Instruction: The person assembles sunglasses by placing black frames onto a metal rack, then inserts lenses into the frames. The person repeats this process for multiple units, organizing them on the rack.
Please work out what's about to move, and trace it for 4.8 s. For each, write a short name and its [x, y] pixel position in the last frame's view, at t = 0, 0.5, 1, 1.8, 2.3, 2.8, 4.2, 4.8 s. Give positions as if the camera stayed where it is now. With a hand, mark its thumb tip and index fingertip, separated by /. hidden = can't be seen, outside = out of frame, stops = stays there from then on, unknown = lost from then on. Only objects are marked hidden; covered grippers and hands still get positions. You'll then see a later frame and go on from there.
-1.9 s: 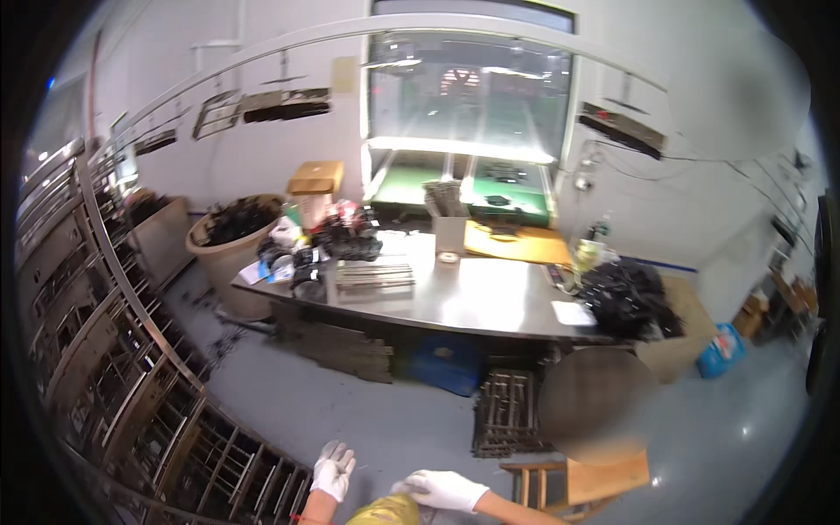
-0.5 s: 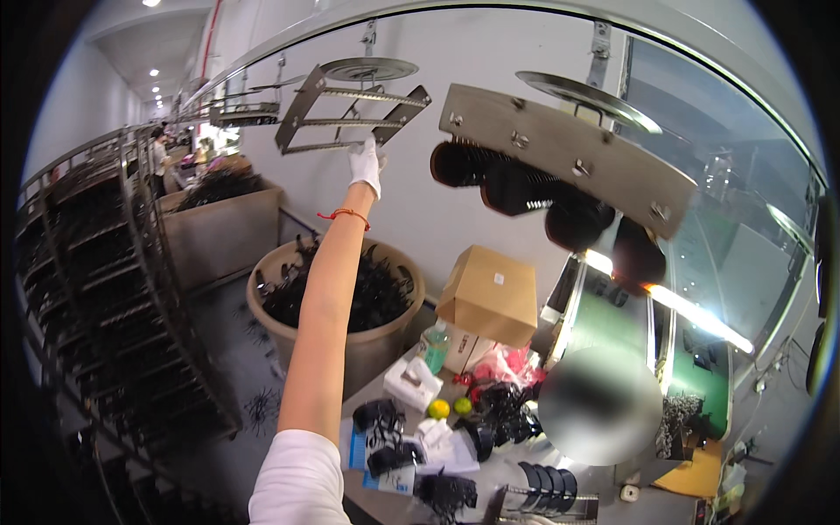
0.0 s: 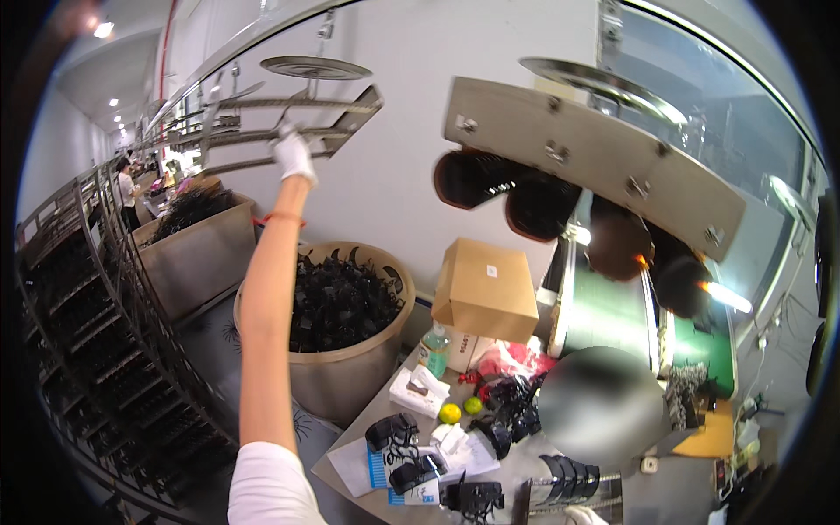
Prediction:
empty metal rack: [286, 130] [447, 491] outside [681, 518] stops
curved dark lens: hidden hidden hidden hidden [612, 413] [634, 519] [614, 479] [592, 471]
curved dark lens: hidden hidden hidden hidden [605, 383] [620, 467] [548, 509] [596, 501]
black plastic sprue: hidden hidden hidden hidden [594, 401] [630, 493] outside outside
left hand: [279, 120]/[291, 126] [364, 414]/[355, 396] [688, 522]/[683, 518] [639, 518]/[642, 509] outside [628, 498]/[631, 498] outside outside
right hand: [573, 520]/[570, 510] outside unknown

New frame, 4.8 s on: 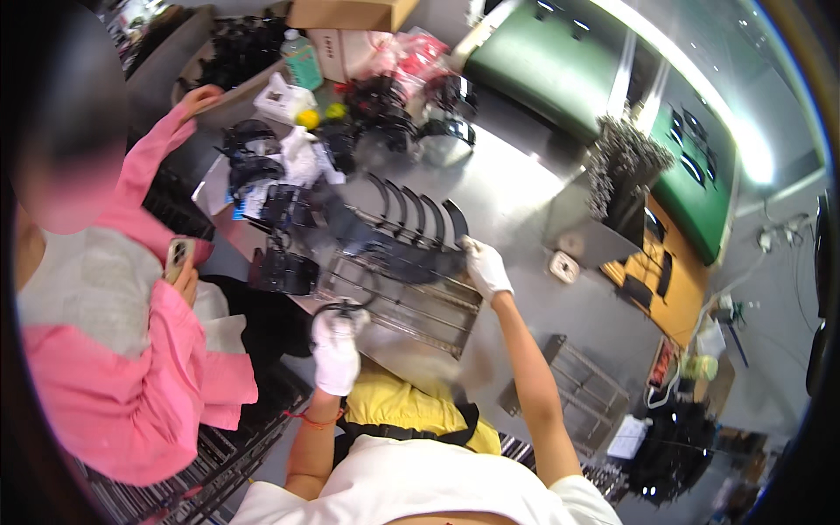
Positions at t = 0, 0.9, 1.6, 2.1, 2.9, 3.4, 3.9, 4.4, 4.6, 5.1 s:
curved dark lens: [387, 256] [517, 292] [484, 253] [472, 243] stops
curved dark lens: hidden hidden hidden hidden hidden hidden hidden hidden [446, 349] [500, 253]
curved dark lens: hidden hidden hidden hidden hidden hidden hidden [430, 142] [356, 277] [324, 292]
black plastic sprue: [344, 310] [393, 322] [310, 262] [334, 278] hidden hidden hidden hidden hidden hidden
black plastic sprue: hidden hidden hidden hidden hidden hidden [455, 111] [494, 169] [433, 275] [356, 327]
left hand: [333, 317]/[348, 305] [387, 299]/[393, 310] [309, 276]/[311, 251] [333, 292]/[336, 277] [232, 71]/[209, 61] [407, 342]/[417, 320] [413, 306]/[419, 283] [378, 236]/[401, 224] [424, 267]/[443, 260] [331, 302]/[362, 302]
right hand: [464, 237]/[459, 249] [518, 281]/[512, 270] [485, 260]/[477, 263] [473, 258]/[470, 261] [535, 266]/[526, 259] [470, 147]/[465, 128] [450, 129]/[450, 112] [490, 193]/[491, 161] [472, 323]/[451, 298] [506, 253]/[506, 258]

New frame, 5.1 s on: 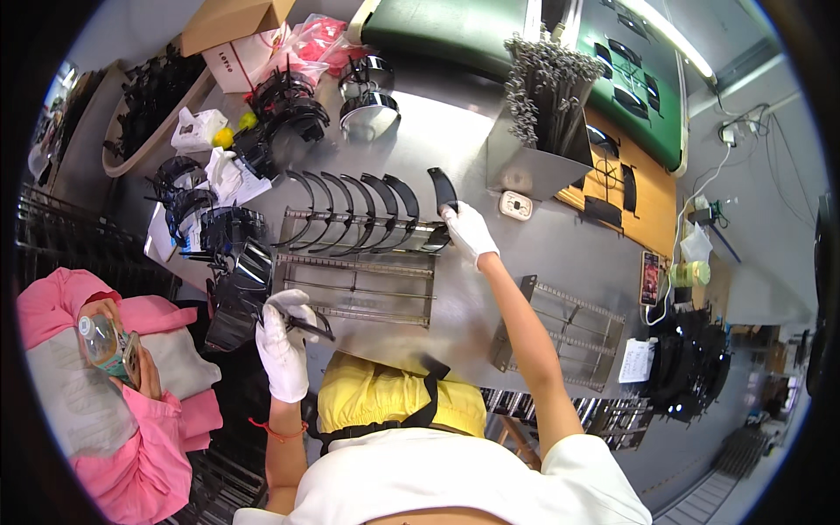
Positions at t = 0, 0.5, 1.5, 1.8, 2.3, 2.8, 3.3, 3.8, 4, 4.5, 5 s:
metal rack with lenses: [357, 269] [357, 269] [357, 269] [357, 269] [366, 259] [371, 265] [394, 296] [397, 312] [406, 323] [415, 315] [415, 315]
curved dark lens: [442, 207] [424, 213] [457, 235] stops
curved dark lens: [239, 297] [293, 279] [287, 309] [297, 311] [358, 384] stops
black plastic sprue: [299, 323] [331, 332] [280, 328] [287, 333] hidden hidden hidden hidden hidden hidden hidden
thin hooked metal rod: hidden hidden hidden hidden hidden hidden hidden [151, 441] [255, 384] [247, 321] [277, 318]
left hand: [266, 304]/[300, 297] [340, 323]/[335, 302] [283, 334]/[284, 313] [292, 334]/[295, 316] unknown
right hand: [446, 205]/[449, 211] [421, 208]/[436, 215] [301, 280]/[312, 271] [302, 283]/[314, 275] [361, 315]/[365, 300] [368, 324]/[378, 312] [389, 357]/[394, 342] [413, 367]/[418, 352] [433, 365]/[435, 353] [381, 282]/[352, 263] [357, 278]/[333, 255]

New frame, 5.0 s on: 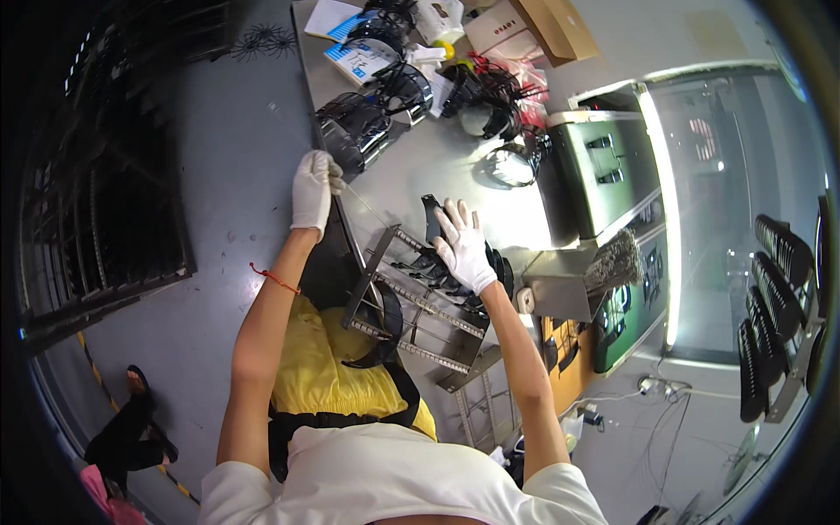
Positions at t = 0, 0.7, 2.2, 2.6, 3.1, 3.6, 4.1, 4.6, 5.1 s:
metal rack with lenses: [420, 304] [420, 304] [426, 309] [437, 293] [449, 269] stops
curved dark lens: hidden hidden hidden hidden [550, 161] [443, 295] [412, 298] [417, 293] [423, 288]
curved dark lens: hidden hidden hidden hidden hidden [442, 160] [389, 165] [447, 242] [434, 304]
black plastic sprue: hidden hidden hidden hidden [581, 167] [434, 232] [383, 242] [405, 268] [371, 242]
thin hooked metal rod: [352, 192] [336, 183] [425, 257] hidden hidden hidden hidden hidden hidden
left hand: [324, 153]/[333, 164] [326, 169]/[336, 178] [384, 218]/[372, 219] [389, 223]/[387, 216] [438, 158]/[439, 153] [440, 200]/[443, 212] [388, 211]/[395, 224] [406, 273]/[422, 260] [395, 233]/[413, 229]
right hand: [435, 241]/[438, 210] [430, 240]/[431, 211] [508, 277]/[497, 272] [519, 171]/[538, 155] [550, 177]/[561, 174] [457, 285]/[439, 286] [424, 287]/[417, 293] [436, 274]/[424, 289] [437, 287]/[439, 291]

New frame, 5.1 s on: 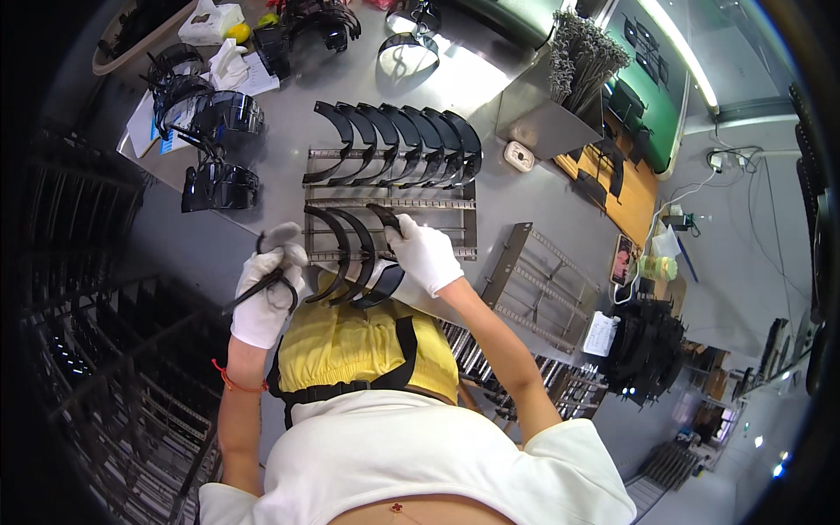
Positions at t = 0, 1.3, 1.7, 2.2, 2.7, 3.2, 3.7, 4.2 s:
curved dark lens: hidden [455, 228] [408, 262] [415, 250] stops
curved dark lens: hidden [319, 184] [257, 222] [457, 245] [437, 256] stops
curved dark lens: hidden hidden hidden hidden hidden hidden [474, 76] [478, 280]
curved dark lens: hidden hidden hidden hidden hidden hidden [382, 8] [395, 150]
black plastic sprue: hidden [394, 188] [302, 266] [330, 284] [279, 263] [279, 285] [396, 78] [377, 300]
left hand: [279, 253]/[295, 230] [381, 169]/[396, 173] [310, 235]/[327, 237] [367, 243]/[381, 231] [268, 217]/[266, 187] [259, 227]/[262, 208] [367, 146]/[362, 88] [417, 243]/[424, 221]
right hand: [391, 231]/[401, 229] [447, 203]/[430, 196] [406, 238]/[415, 244] [451, 225]/[452, 223] [432, 238]/[441, 236] [465, 33]/[482, 24] [481, 107]/[478, 115] [486, 243]/[478, 232]

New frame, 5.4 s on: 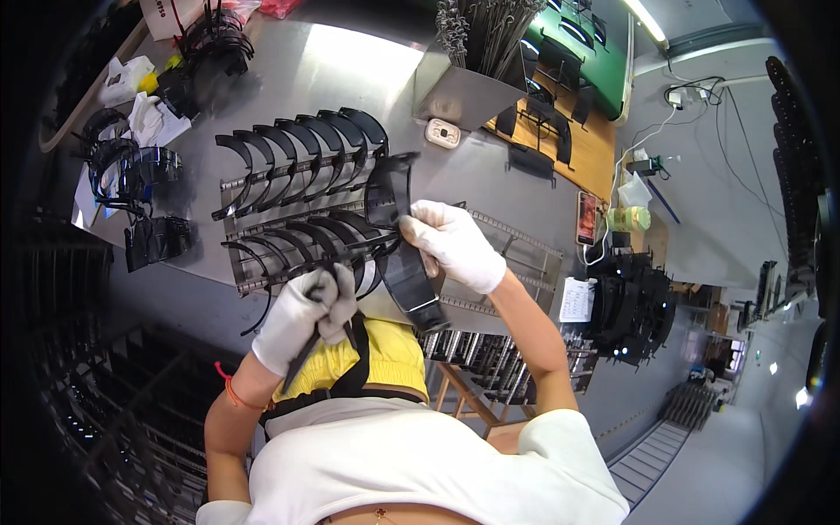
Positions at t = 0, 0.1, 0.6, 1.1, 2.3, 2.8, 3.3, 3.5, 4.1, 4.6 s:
curved dark lens: [400, 243] [420, 239] [402, 256] [399, 262] stops
black plastic sprue: [304, 344] [275, 341] hidden hidden hidden hidden hidden hidden hidden hidden
black plastic sprue: [328, 282] [299, 312] hidden hidden hidden hidden hidden hidden hidden hidden
thin hooked metal rod: hidden hidden hidden hidden [171, 282] [194, 278] [206, 271] [212, 270] [250, 262] [297, 253]
left hand: [335, 294]/[349, 294] [290, 254]/[312, 264] [98, 110]/[85, 76] [452, 18]/[440, 3] [148, 281]/[159, 277] [174, 273]/[185, 270] [185, 269]/[197, 267] [189, 268]/[201, 266] [211, 269]/[222, 267] [240, 268]/[242, 263]
right hand: [394, 223]/[389, 231] [417, 224]/[420, 230] [407, 242]/[419, 250] [408, 229]/[414, 235] [298, 251]/[275, 234] [302, 252]/[276, 236] [295, 253]/[272, 237] [293, 252]/[270, 236] [314, 244]/[287, 227] [348, 243]/[322, 216]

